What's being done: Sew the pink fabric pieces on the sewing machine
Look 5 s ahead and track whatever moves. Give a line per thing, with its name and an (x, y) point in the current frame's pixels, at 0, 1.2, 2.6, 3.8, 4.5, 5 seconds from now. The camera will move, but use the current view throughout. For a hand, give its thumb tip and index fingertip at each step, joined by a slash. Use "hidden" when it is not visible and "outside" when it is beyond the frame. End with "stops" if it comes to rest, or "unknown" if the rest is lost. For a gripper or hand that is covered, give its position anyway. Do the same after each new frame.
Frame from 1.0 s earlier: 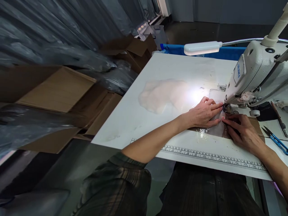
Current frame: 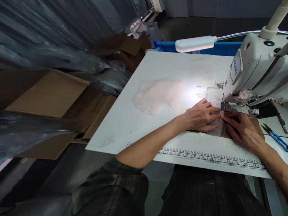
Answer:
sheer pink fabric piece: (215, 113) (216, 106) (215, 104) (215, 100) (214, 99) (214, 96)
left hand: (218, 125)/(218, 117) (217, 116)/(217, 114) (218, 120)/(217, 121) (215, 125)/(216, 123) (217, 123)/(219, 113) (217, 122)/(219, 112)
right hand: (227, 125)/(220, 117) (236, 120)/(227, 115) (233, 118)/(225, 112) (227, 120)/(220, 114) (228, 120)/(221, 114) (235, 116)/(227, 111)

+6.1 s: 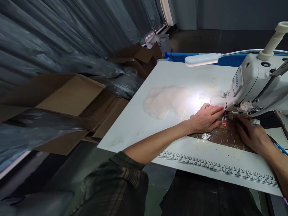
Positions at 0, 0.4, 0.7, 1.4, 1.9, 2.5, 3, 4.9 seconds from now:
sheer pink fabric piece: (218, 101) (213, 94) (208, 89) (197, 94) (202, 92) (193, 95) (180, 104) (176, 100)
left hand: (220, 120)/(224, 113) (218, 95)/(217, 94) (216, 80)/(215, 81) (199, 87)/(200, 91) (204, 83)/(205, 84) (200, 88)/(200, 82) (184, 116)/(185, 119) (144, 100)/(142, 102)
right hand: (237, 124)/(234, 119) (237, 126)/(232, 122) (237, 126)/(232, 121) (237, 123)/(232, 117) (237, 124)/(232, 116) (238, 124)/(232, 116) (237, 124)/(233, 117) (218, 135)/(212, 126)

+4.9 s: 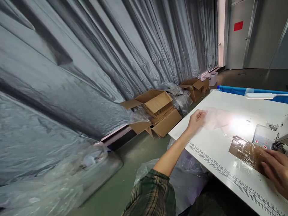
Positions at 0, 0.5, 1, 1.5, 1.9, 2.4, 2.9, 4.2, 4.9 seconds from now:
sheer pink fabric piece: (213, 119) (176, 113) (213, 130) (281, 172) (273, 169) (267, 165) (262, 161) (273, 167) (276, 169)
left hand: (207, 113)/(204, 114) (166, 111)/(165, 110) (212, 128)/(211, 128) (283, 177)/(276, 166) (246, 115)/(250, 117) (251, 120)/(249, 117) (245, 118)/(246, 120) (250, 164)/(256, 145) (272, 158)/(262, 154)
right hand: (264, 162)/(256, 151) (221, 136)/(219, 128) (243, 148)/(235, 145) outside (278, 184)/(272, 167) (285, 173)/(277, 161) (286, 173)/(278, 161) outside outside

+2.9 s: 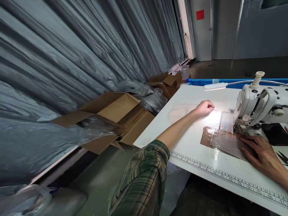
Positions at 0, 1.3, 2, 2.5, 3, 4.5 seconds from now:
sheer pink fabric piece: (227, 143) (234, 148) (233, 150) (228, 140) (228, 140) (230, 142)
left hand: (212, 109)/(214, 109) (215, 152)/(220, 132) (228, 142)/(224, 140) (220, 121)/(215, 123) (218, 118)/(213, 121) (225, 132)/(218, 127)
right hand: (243, 148)/(238, 139) (249, 148)/(246, 142) (245, 158)/(248, 163) (239, 133)/(241, 138) (241, 130)/(245, 137) (238, 137)/(240, 140)

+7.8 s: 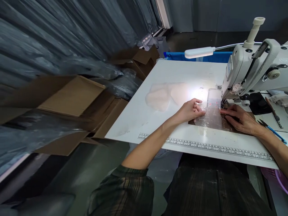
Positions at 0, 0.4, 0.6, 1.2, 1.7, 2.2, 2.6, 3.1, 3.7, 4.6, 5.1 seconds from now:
left hand: (204, 114)/(203, 104) (205, 115)/(202, 102) (204, 112)/(203, 102) (204, 112)/(203, 103) (204, 112)/(202, 104) (213, 114)/(214, 113) (217, 118)/(217, 111) (217, 112)/(219, 104) (218, 112)/(220, 105) (220, 114)/(218, 112) (217, 119)/(218, 112)
right hand: (227, 116)/(218, 111) (222, 119)/(217, 114) (227, 118)/(218, 114) (227, 120)/(218, 117) (226, 125)/(216, 124) (226, 125)/(217, 123) (226, 122)/(217, 120) (225, 119)/(218, 114) stops

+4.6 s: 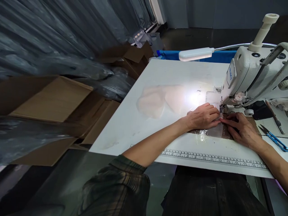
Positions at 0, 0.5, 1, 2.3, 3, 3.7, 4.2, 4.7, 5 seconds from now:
sheer pink fabric piece: (215, 116) (214, 116) (214, 111) (214, 106) (214, 105) (213, 102) (213, 100) (213, 99) (213, 97)
left hand: (220, 120)/(217, 117) (217, 126)/(218, 117) (219, 119)/(218, 111) (215, 123)/(218, 123) (214, 125)/(217, 124) (215, 124)/(216, 118) (215, 122)/(217, 114) (216, 121)/(217, 110) (216, 112)/(217, 106)
right hand: (228, 125)/(218, 121) (227, 125)/(219, 120) (226, 127)/(218, 120) (233, 118)/(227, 119) (228, 122)/(220, 119) (226, 122)/(219, 116) (233, 116)/(233, 121) (233, 116)/(234, 118) (235, 125)/(232, 115)

